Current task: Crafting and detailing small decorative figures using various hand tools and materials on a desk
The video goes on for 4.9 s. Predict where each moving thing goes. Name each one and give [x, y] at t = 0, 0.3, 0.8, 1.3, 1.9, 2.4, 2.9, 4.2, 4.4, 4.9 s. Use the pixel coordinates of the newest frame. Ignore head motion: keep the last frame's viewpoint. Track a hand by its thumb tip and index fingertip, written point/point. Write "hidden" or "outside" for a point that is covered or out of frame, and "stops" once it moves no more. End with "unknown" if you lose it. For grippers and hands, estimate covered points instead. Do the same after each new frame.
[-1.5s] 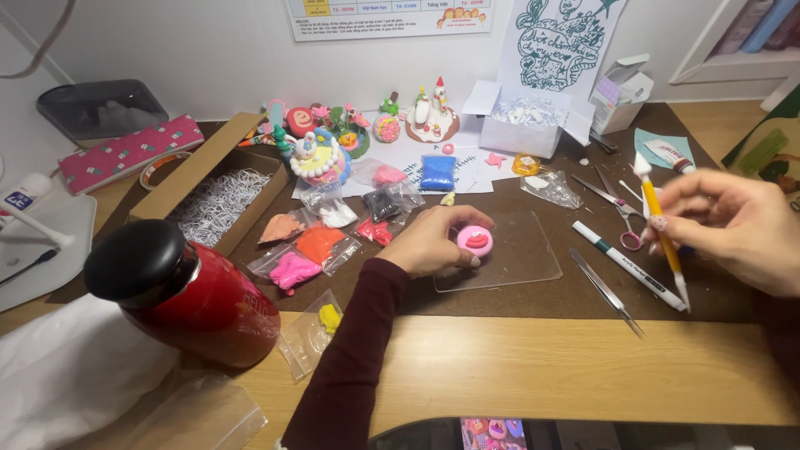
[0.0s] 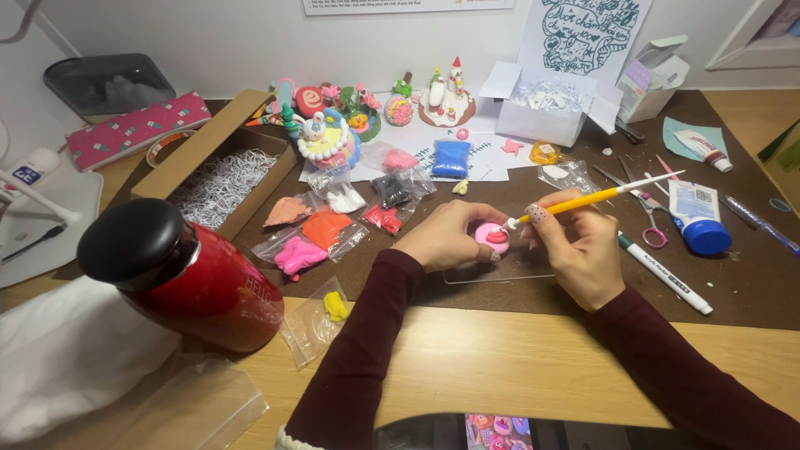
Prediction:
pink clay face with red lips: [492, 238] [492, 238] [492, 238] [492, 227] [485, 243] [455, 235] [483, 261] [471, 265] stops
yellow sculpting tool with white tips: [592, 198] [592, 199] [591, 198] [639, 184] [629, 186] [637, 160] [651, 234] [620, 249] stops
left hand: [497, 260]/[509, 228] [497, 260]/[509, 226] [496, 260]/[510, 226] [492, 254]/[508, 214] [487, 268]/[498, 233] [459, 257]/[464, 225] [484, 291]/[483, 254] [490, 202]/[498, 211] [497, 208]/[501, 215] [493, 204]/[495, 207]
right hand: [538, 208]/[529, 211] [537, 209]/[529, 211] [537, 211]/[529, 212] [578, 187]/[571, 191] [574, 194]/[566, 202] [599, 183]/[579, 180] [652, 252]/[644, 238] [504, 208]/[502, 206] [504, 207]/[503, 205] [506, 206]/[501, 190]

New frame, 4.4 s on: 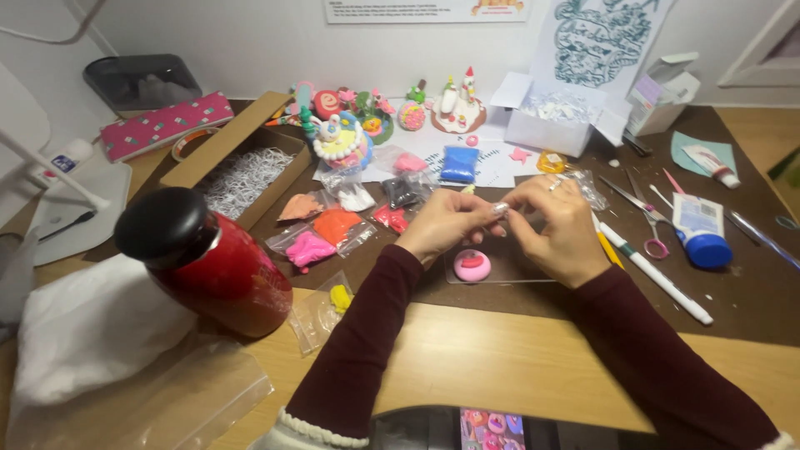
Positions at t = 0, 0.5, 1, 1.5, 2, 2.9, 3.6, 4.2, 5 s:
left hand: [500, 211]/[504, 218] [496, 207]/[498, 211] [487, 192]/[501, 203] [495, 213]/[502, 227] [489, 210]/[494, 224] [480, 211]/[480, 206] [481, 216]/[486, 211] [483, 232]/[478, 234] [474, 231]/[476, 227]
right hand: [506, 211]/[506, 209] [509, 209]/[505, 194] [518, 199]/[511, 190] [512, 219]/[502, 213] [499, 218]/[501, 212] [523, 233]/[519, 228] [526, 246]/[513, 232] [514, 241]/[506, 211] [513, 240]/[502, 213]

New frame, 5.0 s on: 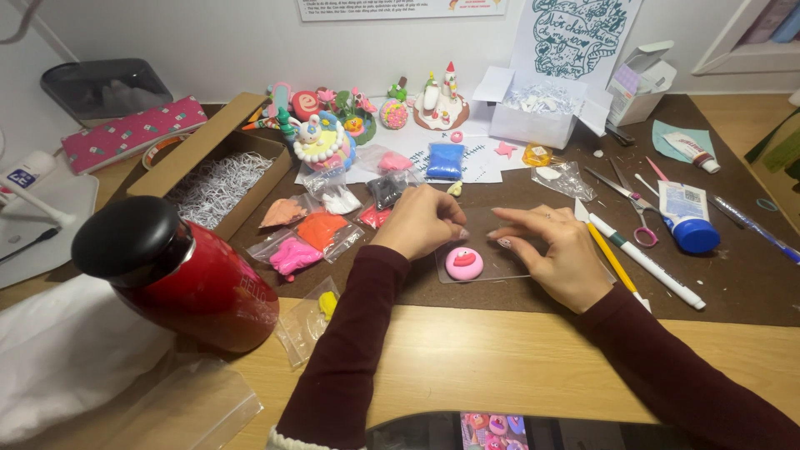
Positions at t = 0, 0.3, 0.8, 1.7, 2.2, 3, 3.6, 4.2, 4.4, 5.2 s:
pink clay face with red lips: [464, 262] [464, 262] [464, 262] [464, 262] [464, 262] [465, 255] [468, 235] stops
metal tweezers: hidden hidden hidden hidden hidden [615, 267] [558, 217] [559, 232] stops
left hand: [462, 230]/[465, 226] [462, 227]/[465, 224] [455, 220]/[452, 224] [455, 218]/[455, 222] [455, 215]/[455, 220] [471, 276]/[463, 245] [470, 251]/[470, 209] [472, 252]/[472, 213] [474, 253]/[474, 208] [478, 257]/[480, 216]
right hand: [503, 237]/[491, 211] [520, 228]/[502, 201] [514, 274]/[506, 254] [519, 275]/[509, 257] [560, 249]/[537, 227] [645, 288]/[648, 297] [555, 231]/[541, 209] [528, 243]/[529, 242] stops

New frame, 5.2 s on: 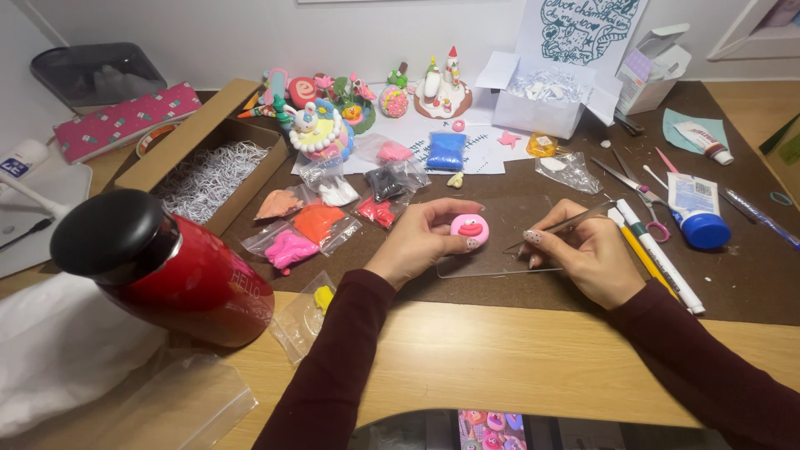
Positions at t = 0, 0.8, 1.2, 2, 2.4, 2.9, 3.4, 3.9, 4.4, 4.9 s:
metal tweezers: [561, 226] [562, 202] [539, 203] [539, 204] [538, 204] [562, 240] [581, 288] stops
thin pink pointed tool: [668, 161] [668, 161] [668, 161] [668, 161] [668, 161] [668, 161] [668, 161] [668, 161] [685, 107] [696, 145]
right hand: [527, 237]/[528, 238] [522, 209]/[524, 210] [509, 204]/[512, 208] [506, 206]/[510, 209] [509, 206]/[511, 209] [556, 255]/[596, 287] [687, 205]/[694, 218] [698, 154]/[708, 156] [682, 119]/[687, 113] [682, 146]/[683, 145]

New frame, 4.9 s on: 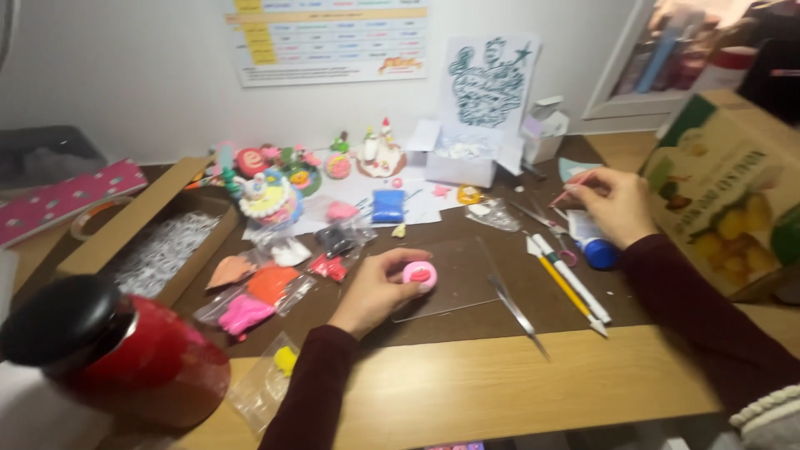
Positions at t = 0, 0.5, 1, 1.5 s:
thin pink pointed tool: [572, 190] [563, 213] [457, 210] [438, 231]
right hand: [571, 187]/[572, 186] [575, 203]/[586, 208] [478, 192]/[467, 201] [449, 238]/[455, 239]

